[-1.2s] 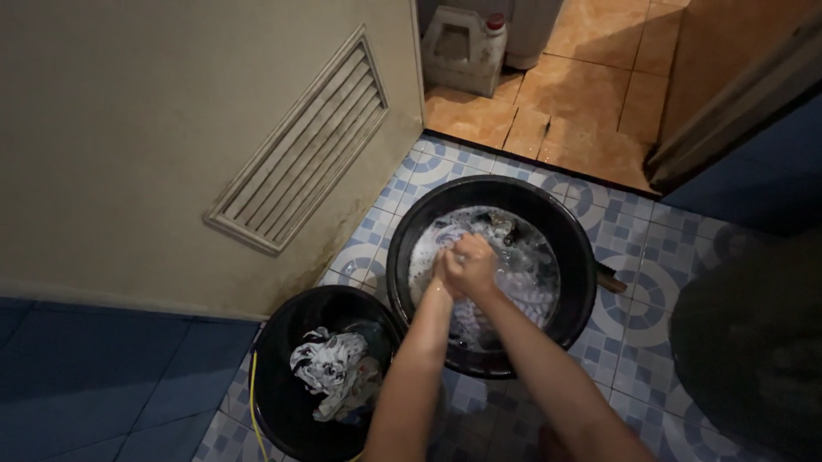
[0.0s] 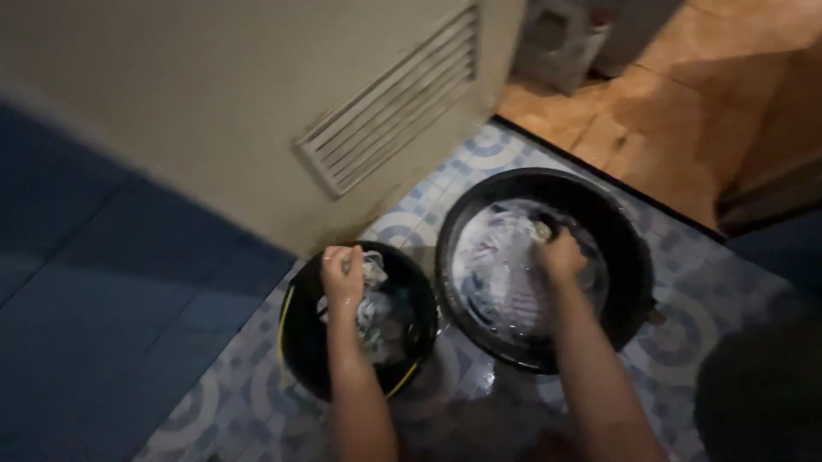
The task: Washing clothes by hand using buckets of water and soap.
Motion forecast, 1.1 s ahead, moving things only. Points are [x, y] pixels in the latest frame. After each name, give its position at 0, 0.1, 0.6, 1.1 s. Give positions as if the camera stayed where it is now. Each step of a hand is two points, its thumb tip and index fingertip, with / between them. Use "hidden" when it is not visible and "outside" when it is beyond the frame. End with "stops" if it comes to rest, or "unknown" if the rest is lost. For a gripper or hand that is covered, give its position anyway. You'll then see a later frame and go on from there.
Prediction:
small light-colored wet cloth: [365, 267] [359, 278] [366, 305] [364, 315]
dark garment with tan trim: [547, 234] [544, 236] [549, 239] [588, 231]
left hand: [361, 248]/[356, 251] [358, 258]/[352, 264] [397, 318]/[371, 284] [513, 278]/[494, 242]
right hand: [536, 241]/[558, 228] [533, 238]/[550, 232] [558, 209]/[561, 208] [642, 197]/[623, 187]

